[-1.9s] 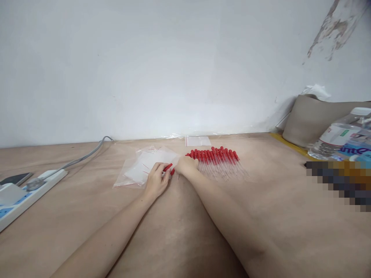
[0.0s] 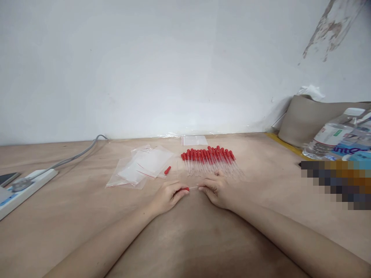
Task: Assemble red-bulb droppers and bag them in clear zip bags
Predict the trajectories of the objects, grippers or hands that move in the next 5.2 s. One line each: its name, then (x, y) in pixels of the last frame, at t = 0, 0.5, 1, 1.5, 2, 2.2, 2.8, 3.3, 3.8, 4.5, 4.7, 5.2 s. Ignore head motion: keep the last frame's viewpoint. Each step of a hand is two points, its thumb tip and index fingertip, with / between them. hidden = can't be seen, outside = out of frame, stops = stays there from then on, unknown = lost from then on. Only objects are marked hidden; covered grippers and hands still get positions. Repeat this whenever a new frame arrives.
red rubber bulb: (185, 189) (183, 191) (183, 187) (203, 165) (217, 148) (223, 154) hidden hidden hidden hidden hidden hidden
red rubber bulb: (168, 171) (168, 171) (168, 171) (168, 171) (168, 168) (172, 169) (169, 167) (167, 172) (185, 181) (191, 184) (190, 185) (187, 188)
clear dropper tube: hidden hidden hidden hidden hidden hidden hidden hidden (200, 178) (195, 186) (195, 187) (195, 190)
left hand: (188, 191)/(189, 192) (188, 193)/(189, 193) (185, 189)/(188, 188) (168, 172)/(170, 167) (169, 173)/(173, 173) (169, 174)/(173, 174) (167, 171)/(171, 166) (171, 175)/(170, 175) (185, 183)/(186, 181) (188, 187)/(192, 187) (189, 189)/(192, 190) (190, 192)/(189, 192)
right hand: (202, 186)/(199, 189) (199, 187)/(200, 194) (195, 188)/(197, 194) (208, 166)/(212, 173) (212, 152)/(214, 158) (219, 155)/(221, 160) (188, 166)/(191, 168) (183, 163)/(183, 163) (208, 179)/(204, 178) (201, 186)/(197, 187) (201, 186)/(197, 188) (201, 188)/(200, 192)

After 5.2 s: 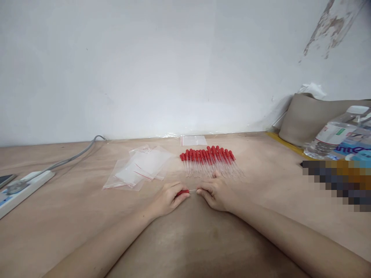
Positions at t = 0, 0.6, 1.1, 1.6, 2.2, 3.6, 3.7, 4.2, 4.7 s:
red rubber bulb: (183, 192) (180, 190) (189, 171) (195, 158) hidden hidden hidden hidden hidden
clear zip bag: hidden hidden hidden hidden (154, 163) (180, 204) (180, 205) (187, 199) (195, 200)
left hand: (188, 195)/(188, 194) (185, 191)/(188, 192) (180, 187)/(182, 189) (181, 187)/(182, 189) (177, 181)/(178, 181) (184, 189)/(183, 195) (181, 205)/(185, 195) (191, 212)/(195, 190) (180, 210)/(188, 189)
right hand: (200, 190)/(199, 194) (195, 188)/(196, 197) (204, 167)/(203, 172) (191, 159)/(194, 163) (210, 180)/(217, 187) (216, 185)/(222, 191) (215, 188)/(219, 192) (211, 213)/(200, 208) (218, 229)/(203, 215)

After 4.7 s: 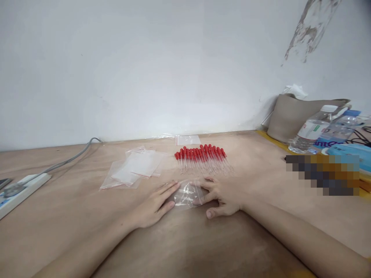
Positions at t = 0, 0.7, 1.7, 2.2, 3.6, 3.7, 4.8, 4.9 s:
red-bulb dropper: hidden (202, 146) (209, 182) (195, 192) (196, 205) stops
red-bulb dropper: hidden hidden hidden hidden (217, 177) (214, 180) (196, 198) (194, 200)
left hand: (175, 204)/(182, 185) (168, 205)/(176, 193) (172, 209)/(178, 188) (173, 209)/(180, 191) (173, 207)/(179, 189) (172, 207)/(178, 189) (173, 208)/(175, 199) (173, 208)/(175, 200)
right hand: (209, 218)/(196, 207) (199, 146)/(202, 148) (211, 185)/(212, 181) (204, 190)/(203, 193) (220, 168)/(223, 171) (219, 171)/(221, 174) (207, 196)/(206, 191) (207, 199)/(205, 192)

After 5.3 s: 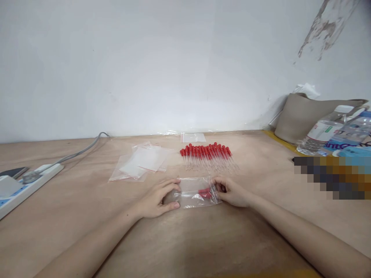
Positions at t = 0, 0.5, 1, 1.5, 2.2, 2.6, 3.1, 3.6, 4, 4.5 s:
red-bulb dropper: hidden hidden (218, 148) (220, 139) (216, 178) (209, 184) (201, 188) stops
red-bulb dropper: hidden hidden hidden hidden hidden hidden hidden (214, 146) (224, 143) (229, 169)
left hand: (178, 206)/(181, 192) (176, 203)/(184, 193) (177, 203)/(184, 191) (177, 206)/(184, 190) (178, 205)/(184, 182) (178, 206)/(184, 182) (179, 205)/(181, 193) (178, 205)/(183, 188) (179, 205)/(184, 186) (178, 204)/(183, 184)
right hand: (214, 195)/(211, 192) (211, 194)/(213, 196) (217, 153)/(216, 153) (217, 138)/(218, 139) (221, 173)/(222, 174) (213, 185)/(212, 183) (220, 168)/(219, 166) (212, 146)/(213, 147) (223, 136)/(222, 136) (232, 162)/(235, 165)

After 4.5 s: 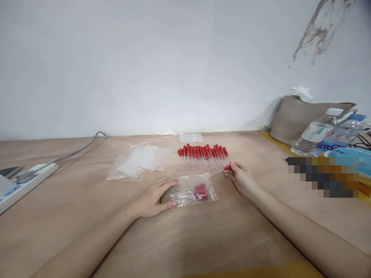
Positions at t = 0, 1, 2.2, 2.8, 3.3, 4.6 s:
red-bulb dropper: (225, 168) (199, 183) stops
red-bulb dropper: hidden hidden (219, 142) (224, 168) (219, 171) (196, 180)
right hand: (229, 162)/(231, 165) (203, 181)/(200, 183) (220, 135)/(219, 138) (228, 164)/(230, 164) (221, 167)/(226, 169) (201, 176)/(204, 179)

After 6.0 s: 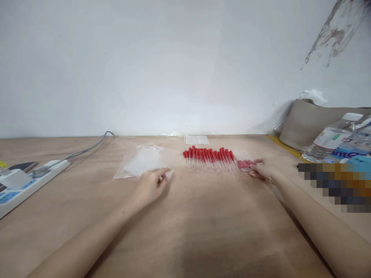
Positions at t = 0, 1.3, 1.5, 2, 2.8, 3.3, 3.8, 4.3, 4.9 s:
clear zip bag: (163, 175) (184, 191) (184, 191) (190, 192) (188, 192) (198, 193) stops
red-bulb dropper: hidden (235, 153) (236, 151) (224, 171) (204, 191) (208, 192) (205, 201) stops
left hand: (166, 179)/(171, 172) (178, 203)/(184, 189) (179, 204)/(184, 190) (186, 203)/(191, 187) (186, 202)/(190, 185) (183, 205)/(190, 191) (183, 205)/(190, 195) (182, 206)/(190, 196) (181, 205)/(190, 199)
right hand: (247, 164)/(253, 159) (232, 151)/(233, 152) (235, 145)/(236, 148) (227, 163)/(230, 165) (210, 194)/(209, 192) (216, 193)/(215, 190) (219, 191)/(212, 194) (215, 189)/(216, 187) (231, 156)/(232, 159)

